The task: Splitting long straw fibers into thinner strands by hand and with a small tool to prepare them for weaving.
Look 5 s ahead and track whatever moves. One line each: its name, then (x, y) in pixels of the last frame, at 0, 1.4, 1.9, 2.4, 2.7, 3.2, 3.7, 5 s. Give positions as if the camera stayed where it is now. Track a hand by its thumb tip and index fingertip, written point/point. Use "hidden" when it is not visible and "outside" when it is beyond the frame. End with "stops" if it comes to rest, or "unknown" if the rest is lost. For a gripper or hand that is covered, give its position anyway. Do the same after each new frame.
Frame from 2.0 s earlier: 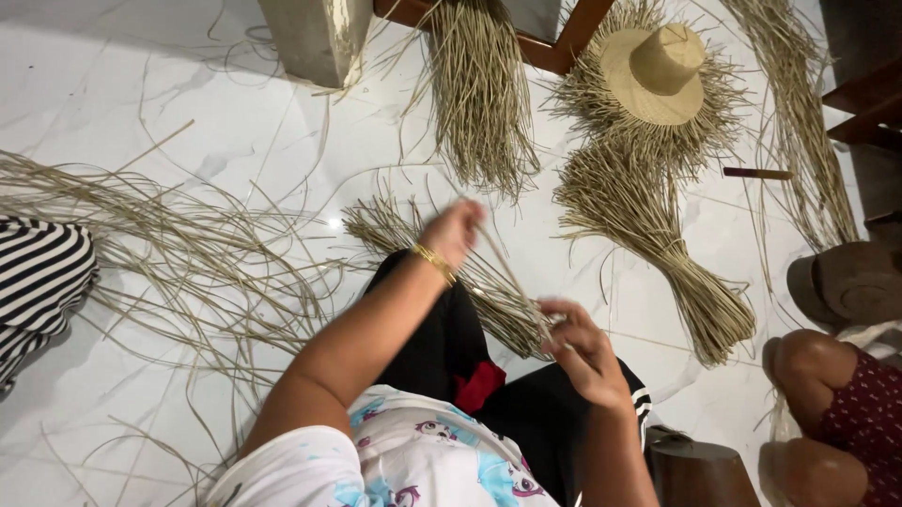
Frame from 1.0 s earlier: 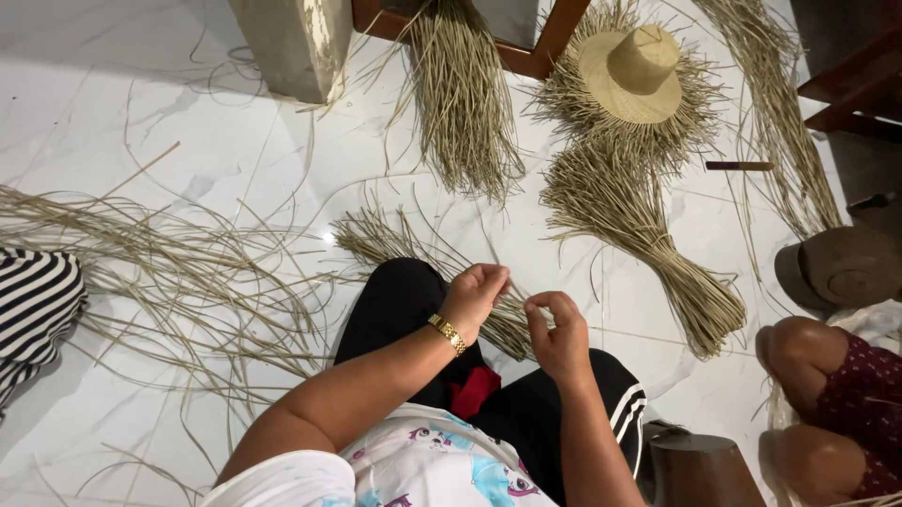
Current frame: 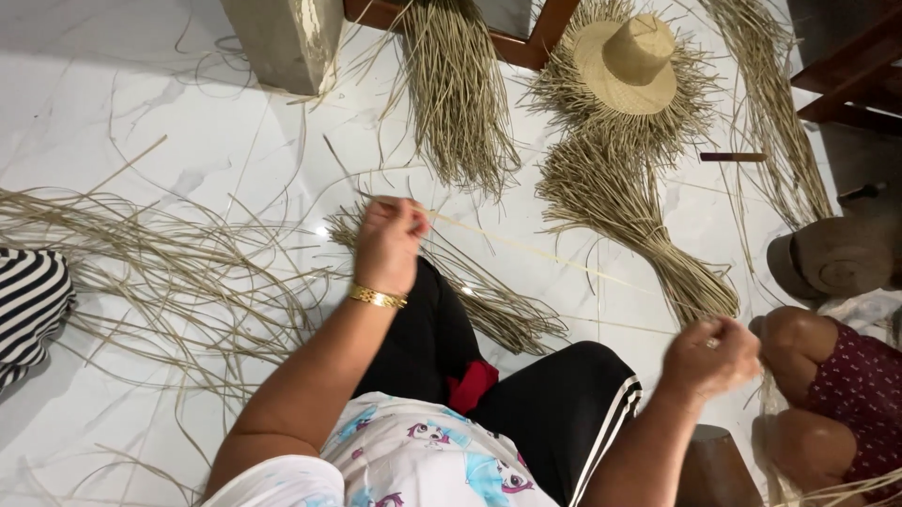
single long straw strand: (557, 262) (486, 257) (493, 296) (456, 273) (457, 268) (472, 263) (485, 262) hidden
left hand: (407, 202)/(403, 204) (401, 212)/(405, 217) (486, 269)/(487, 272) (353, 194)/(335, 194) (348, 193)/(343, 192) (336, 182)/(337, 183) (340, 180)/(339, 182) (370, 198)/(354, 202)
right hand: (724, 324)/(715, 320) (560, 319)/(557, 324) (511, 326)/(503, 331) (553, 351)/(545, 350) (563, 347)/(557, 341) (603, 346)/(596, 337) (638, 312)/(617, 330) (562, 329)/(566, 321)

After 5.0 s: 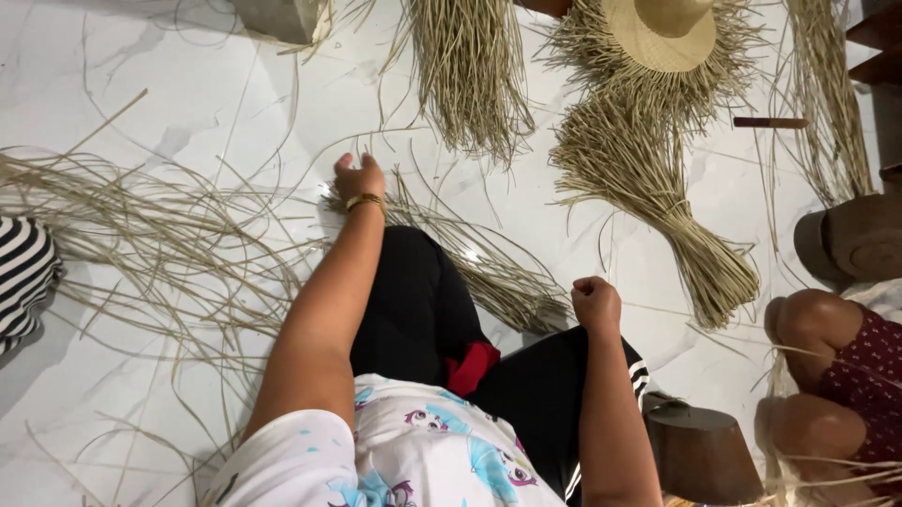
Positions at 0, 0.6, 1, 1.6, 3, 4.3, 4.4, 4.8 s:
single long straw strand: hidden hidden hidden (575, 275) (515, 313) (525, 293) (527, 285) (531, 275)
left hand: (370, 151)/(353, 155) (490, 190)/(490, 171) (519, 193)/(518, 195) (578, 281)/(567, 279) (510, 319)/(493, 319) (497, 299)/(502, 301) (502, 290)/(509, 289) (508, 261)/(512, 262)
right hand: (571, 296)/(575, 287) (591, 274)/(590, 297) (586, 277)/(582, 298) (587, 263)/(570, 272) (527, 328)/(526, 314) (554, 298)/(549, 279) (543, 294)/(546, 291) (539, 295)/(545, 300)

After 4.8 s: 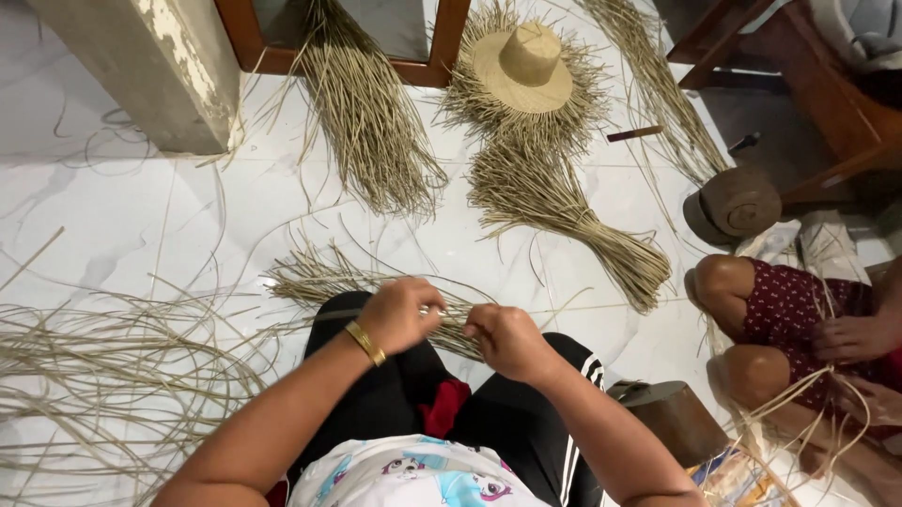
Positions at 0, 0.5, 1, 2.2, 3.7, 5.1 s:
single long straw strand: (454, 317) (537, 363) (488, 283) (485, 289) (425, 289) (426, 294)
left hand: (432, 311)/(435, 311) (307, 261)/(308, 260) (481, 269)/(483, 273) (249, 231)/(241, 231) (286, 229)/(255, 235) (294, 234)/(269, 242)
right hand: (463, 331)/(470, 334) (593, 305)/(596, 316) (489, 293)/(488, 282) (716, 301)/(708, 308) (537, 346)/(530, 348) (546, 351)/(542, 356)

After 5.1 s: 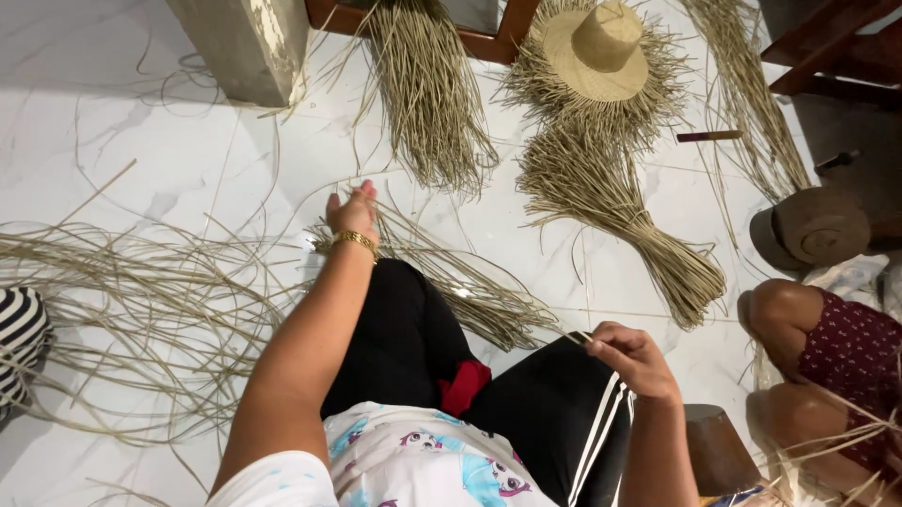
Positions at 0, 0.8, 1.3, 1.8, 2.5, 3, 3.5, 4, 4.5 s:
loose bundle of split straw: (440, 282) (440, 282) (440, 282) (440, 282) (440, 282) (467, 304) (499, 292) (579, 278) (835, 212)
single long straw strand: (476, 270) (484, 264) (459, 264) hidden hidden hidden hidden hidden hidden
left hand: (354, 192)/(330, 196) (335, 183)/(331, 178) (310, 196)/(309, 191) (318, 206)/(299, 205) (458, 314)/(467, 286) (469, 328)/(467, 327) (499, 302)/(500, 308) (415, 249)/(419, 248) (400, 284)/(389, 257)
right hand: (592, 349)/(587, 353) (619, 334)/(614, 339) (589, 322)/(584, 333) (550, 334)/(555, 323) (550, 324)/(552, 321) (535, 327)/(538, 321) (522, 323)/(520, 310) (643, 298)/(638, 291) (808, 233)/(807, 210)

